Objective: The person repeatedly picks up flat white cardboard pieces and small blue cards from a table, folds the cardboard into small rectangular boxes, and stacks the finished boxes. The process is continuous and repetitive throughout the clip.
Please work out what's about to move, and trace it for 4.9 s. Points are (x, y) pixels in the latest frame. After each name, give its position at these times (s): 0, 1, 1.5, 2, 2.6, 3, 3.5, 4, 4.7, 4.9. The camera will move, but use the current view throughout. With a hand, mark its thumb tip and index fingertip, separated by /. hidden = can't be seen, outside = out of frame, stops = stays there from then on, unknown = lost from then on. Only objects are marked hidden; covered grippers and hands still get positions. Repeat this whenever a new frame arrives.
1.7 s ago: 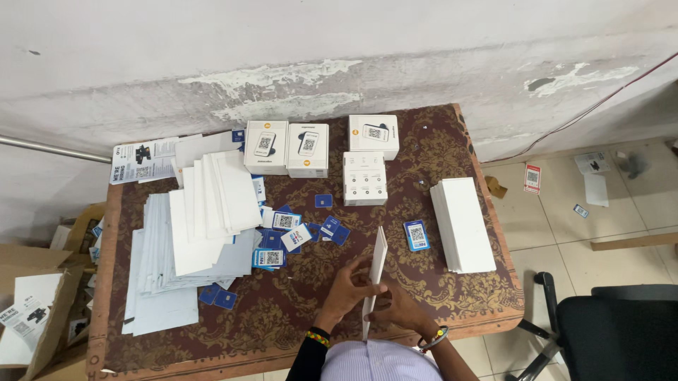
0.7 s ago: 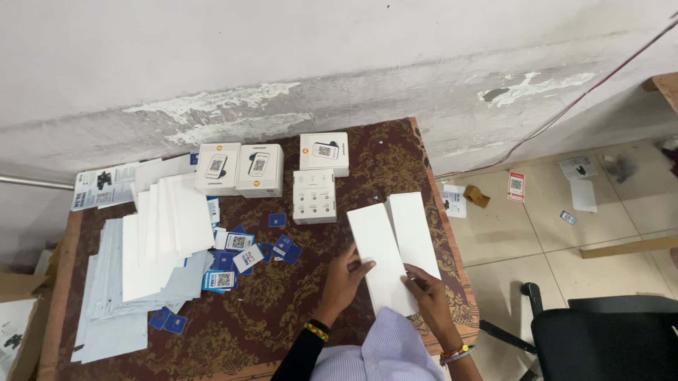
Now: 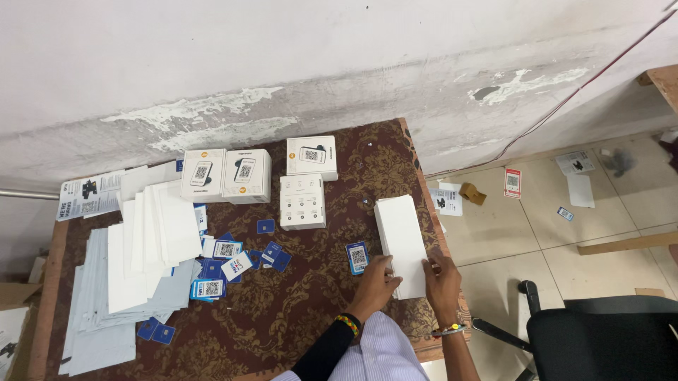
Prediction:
white cardboard bundle: (176, 222) (176, 222) (176, 222) (176, 222) (176, 222) (179, 227) (181, 229) (212, 289) (242, 287) (251, 288)
left hand: (400, 277)/(391, 256) (354, 304)/(353, 286) (246, 325)/(239, 312) (170, 289)/(142, 270) (164, 294)/(143, 270) (152, 284)/(136, 268) (147, 273)/(138, 265) (172, 337)/(174, 334) (180, 349)/(180, 344) (177, 349)/(178, 345)
right hand: (425, 261)/(430, 253) (362, 290)/(369, 271) (265, 341)/(268, 308) (184, 306)/(193, 279) (180, 254)/(197, 242) (188, 256)/(200, 248) (183, 257)/(191, 253) (196, 316)/(217, 307) (203, 308)/(228, 301) (214, 310)/(228, 300)

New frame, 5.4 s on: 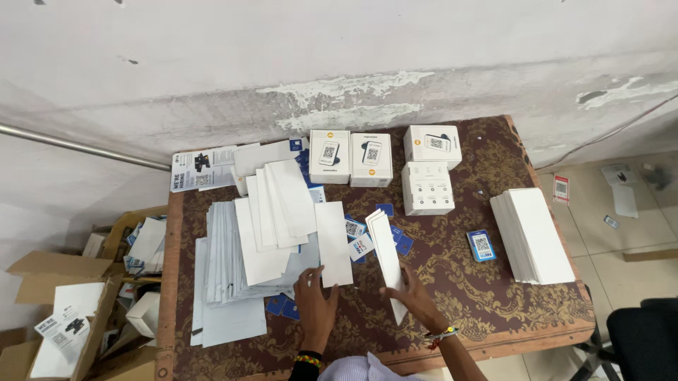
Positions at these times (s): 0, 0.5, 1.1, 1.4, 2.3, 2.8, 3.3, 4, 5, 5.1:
white cardboard bundle: (388, 265) (416, 277) (467, 256) (555, 229) (544, 228) stops
white cardboard bundle: (291, 198) (291, 198) (291, 198) (291, 198) (291, 198) (291, 198) (291, 198) (294, 191) (380, 275) (383, 276)
left hand: (337, 283)/(324, 267) (423, 298)/(418, 287) (494, 277)/(489, 270) (590, 259)/(570, 234) (567, 264)/(531, 239) (389, 286)/(362, 279) (319, 248)/(298, 240) (304, 218)/(275, 207) (365, 296)/(365, 283) (368, 296)/(367, 284)
right hand: (382, 290)/(396, 264) (411, 300)/(428, 261) (483, 297)/(508, 255) (568, 265)/(604, 243) (559, 252)/(590, 229) (510, 269)/(518, 248) (382, 301)/(382, 277) (369, 292)/(371, 270) (374, 277)/(370, 264) (381, 276)/(370, 264)

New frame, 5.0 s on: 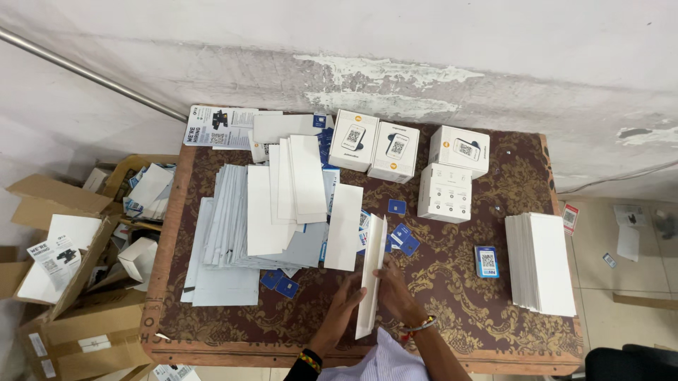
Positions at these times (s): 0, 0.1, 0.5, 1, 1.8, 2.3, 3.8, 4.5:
white cardboard bundle: (379, 270) (382, 272) (381, 273) (383, 274) (384, 276) (384, 276) (391, 267) (414, 266)
white cardboard bundle: (369, 276) (369, 277) (376, 275) (375, 276) (375, 277) (375, 276) (329, 269) (387, 239)
left hand: (364, 289)/(364, 276) (367, 290)/(366, 277) (380, 297)/(367, 271) (376, 298)/(376, 282) (380, 302)/(376, 282) (376, 300)/(375, 283) (337, 281)/(345, 273) (422, 298)/(417, 263)
right hand: (376, 272)/(372, 257) (383, 273)/(372, 258) (381, 276)/(372, 257) (381, 275)/(375, 261) (385, 275)/(378, 263) (386, 276)/(379, 266) (389, 262)/(399, 258) (410, 302)/(428, 254)

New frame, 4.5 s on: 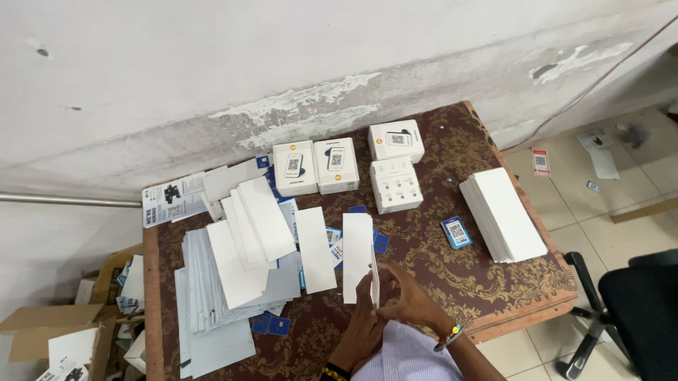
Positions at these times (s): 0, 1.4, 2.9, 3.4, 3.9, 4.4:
white cardboard bundle: (374, 277) (519, 195) (509, 215) stops
white cardboard bundle: (357, 255) (357, 255) (357, 255) (360, 254) (378, 265) (412, 273)
left hand: (383, 307)/(370, 275) (534, 228)/(525, 209) (537, 175)/(493, 184) (395, 262)/(365, 251) (407, 283)/(368, 280) (438, 314)/(410, 286)
right hand: (374, 315)/(380, 261) (529, 221)/(562, 196) (522, 188)/(512, 190) (515, 208)/(514, 193) (447, 275)/(434, 254) (429, 310)/(411, 272)

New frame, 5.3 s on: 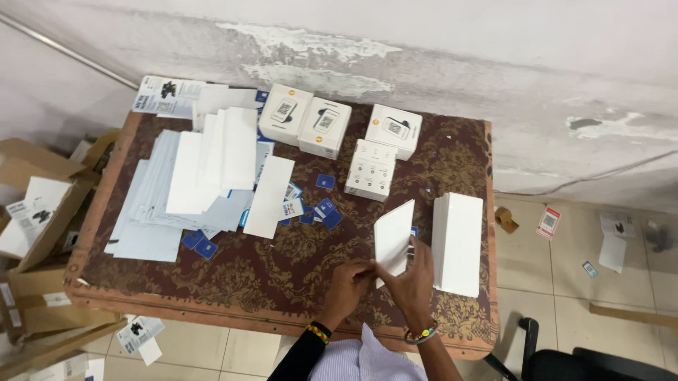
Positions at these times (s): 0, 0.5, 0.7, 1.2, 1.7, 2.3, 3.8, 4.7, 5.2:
flat white cardboard piece: (269, 197) (269, 197) (269, 197) (269, 197) (269, 197) (269, 197) (278, 191) (290, 220) (330, 235)
white cardboard bundle: (393, 239) (473, 232) (462, 238) (472, 239) stops
flat white cardboard piece: (239, 148) (239, 148) (239, 148) (239, 148) (239, 148) (247, 153) (264, 168) hidden hidden
left hand: (373, 275)/(376, 264) (454, 282)/(447, 254) (449, 285)/(439, 252) (403, 269)/(384, 240) (274, 250)/(255, 233) (236, 207)/(229, 182) (251, 198)/(246, 196) (260, 232)/(261, 223) (311, 256)/(315, 247)
right hand: (373, 263)/(412, 237) (456, 236)/(501, 235) (449, 242)/(490, 237) (446, 246)/(477, 242) (310, 255)/(322, 228) (261, 249)/(270, 229) (263, 223)/(278, 206) (257, 227)/(293, 196) (313, 249)/(349, 225)

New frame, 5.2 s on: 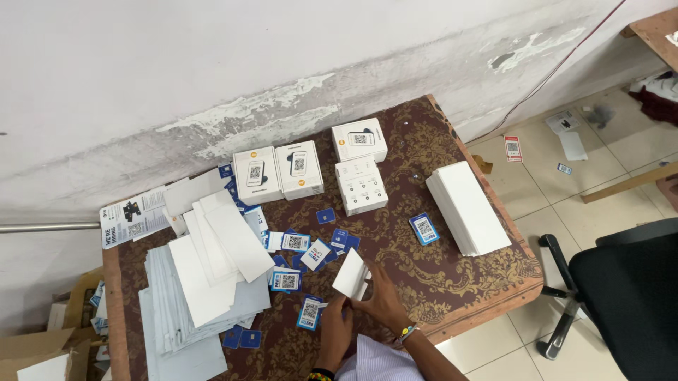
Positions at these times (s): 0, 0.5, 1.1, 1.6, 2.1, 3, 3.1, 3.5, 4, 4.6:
flat white cardboard piece: (351, 274) (456, 190) (459, 201) stops
flat white cardboard piece: (237, 235) (237, 235) (237, 235) (237, 235) (237, 235) (231, 241) (235, 241) (249, 240) (264, 257) (319, 275)
flat white cardboard piece: hidden hidden hidden hidden hidden hidden hidden hidden (202, 218) (257, 248)
left hand: (351, 306)/(350, 296) (467, 243)/(451, 213) (470, 239)/(445, 216) (446, 246)/(419, 227) (347, 303)/(320, 300) (230, 273)/(203, 269) (233, 271)/(204, 266) (231, 269)/(209, 264) (232, 275)/(216, 273) (274, 284)/(249, 279)
right hand: (351, 299)/(368, 258) (459, 220)/(492, 188) (463, 212)/(491, 186) (464, 219)/(483, 197) (397, 285)/(393, 259) (261, 276)/(265, 260) (255, 267)/(257, 256) (250, 257)/(253, 253) (248, 272)/(251, 269) (314, 290)/(317, 284)

